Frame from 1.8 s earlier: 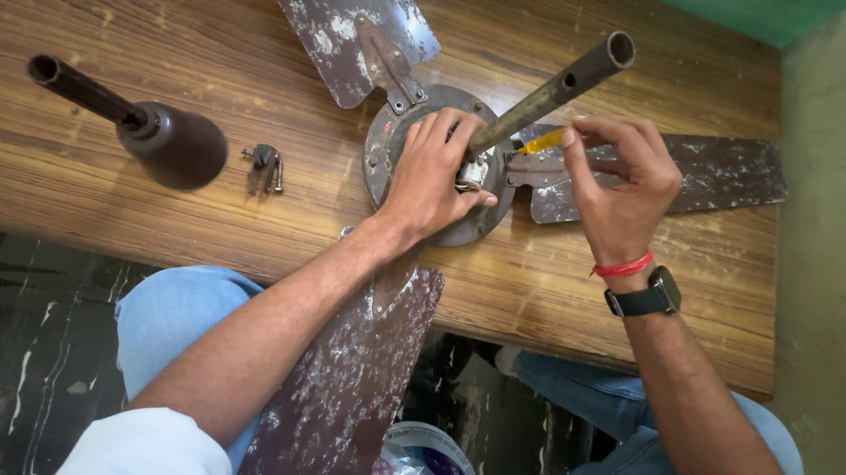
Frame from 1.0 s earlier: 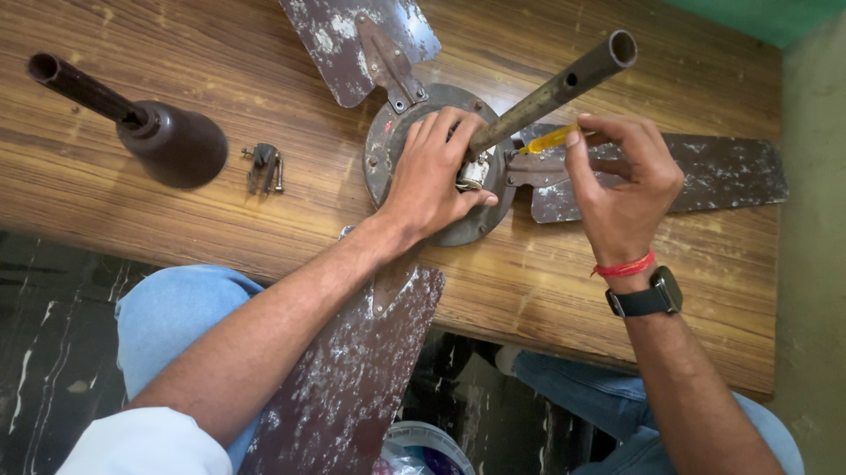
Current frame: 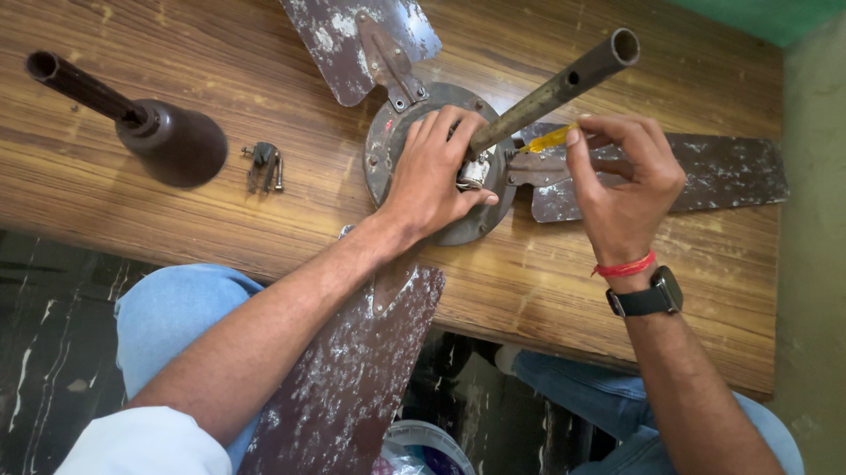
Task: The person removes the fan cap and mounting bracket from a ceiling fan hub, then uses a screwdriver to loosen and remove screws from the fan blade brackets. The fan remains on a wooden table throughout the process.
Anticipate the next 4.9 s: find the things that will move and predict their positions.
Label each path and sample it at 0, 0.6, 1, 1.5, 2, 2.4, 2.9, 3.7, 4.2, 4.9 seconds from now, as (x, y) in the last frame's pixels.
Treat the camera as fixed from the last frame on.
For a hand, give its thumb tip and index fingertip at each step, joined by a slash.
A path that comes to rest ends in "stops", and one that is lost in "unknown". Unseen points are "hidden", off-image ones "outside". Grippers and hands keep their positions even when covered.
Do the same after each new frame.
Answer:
yellow-handled screwdriver: (547, 140) (544, 139) (549, 137) (554, 141) (554, 142) (563, 143) (566, 152) (560, 151) (544, 152) (535, 145)
right hand: (577, 131)/(582, 119) (573, 134)/(581, 117) (570, 137)/(581, 120) (574, 143)/(585, 124) (571, 149)/(578, 131) (583, 147)/(591, 127) (590, 154)/(596, 136) (588, 158)/(592, 139) (567, 156)/(576, 137) (554, 133)/(563, 122)

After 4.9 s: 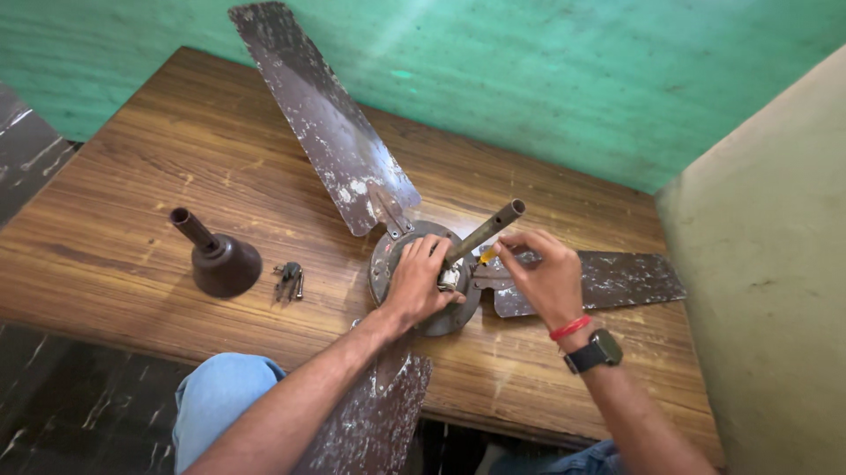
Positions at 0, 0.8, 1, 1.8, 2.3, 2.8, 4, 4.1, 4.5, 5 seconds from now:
right hand: (499, 247)/(503, 239) (510, 250)/(512, 241) (515, 251)/(516, 241) (512, 251)/(512, 239) (513, 252)/(514, 239) (512, 251)/(513, 238) (510, 251)/(513, 241) (510, 250)/(512, 241) (512, 252)/(513, 240) (510, 260)/(518, 242)

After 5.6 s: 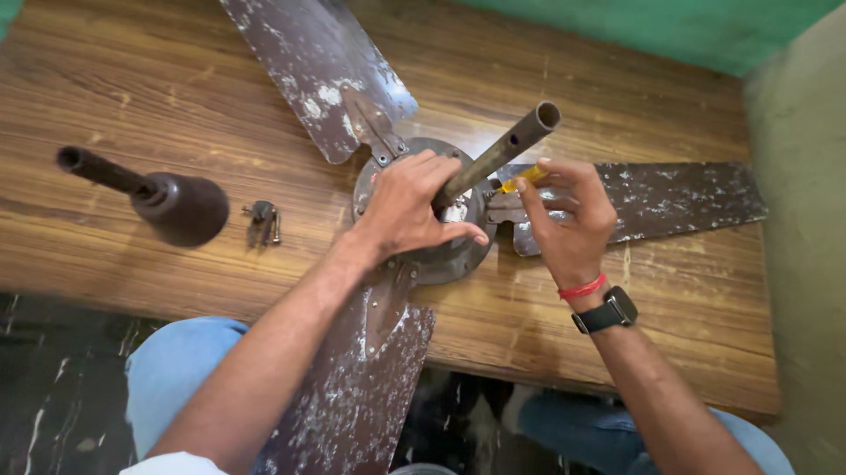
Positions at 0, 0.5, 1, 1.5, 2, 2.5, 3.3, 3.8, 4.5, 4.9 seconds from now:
left hand: (485, 242)/(455, 177) (489, 246)/(456, 175) (491, 221)/(460, 179) stops
right hand: (521, 181)/(543, 160) (519, 180)/(538, 159) (528, 180)/(545, 156) (524, 193)/(536, 176) (533, 185)/(544, 164) (538, 182)/(550, 166) stops

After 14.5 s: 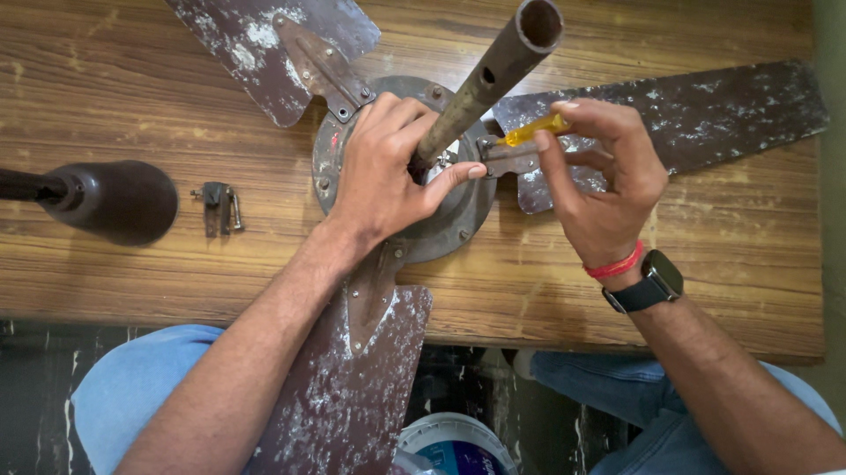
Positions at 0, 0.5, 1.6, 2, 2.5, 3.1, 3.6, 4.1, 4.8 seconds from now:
yellow-handled screwdriver: (530, 131) (533, 129) (546, 129) (533, 189) (530, 158) (524, 160) (528, 159) (532, 186) (514, 262)
small metal screw: (485, 144) (485, 144) (485, 144) (485, 144) (486, 143) (485, 143) (488, 144) (493, 183) (500, 280)
right hand: (545, 130)/(566, 103) (553, 130)/(569, 110) (572, 129)/(570, 113) (553, 140)/(524, 137) (491, 150)/(498, 135) (491, 153)/(497, 140) (496, 154)/(498, 138) (504, 193)/(497, 181) (507, 281)/(489, 272)

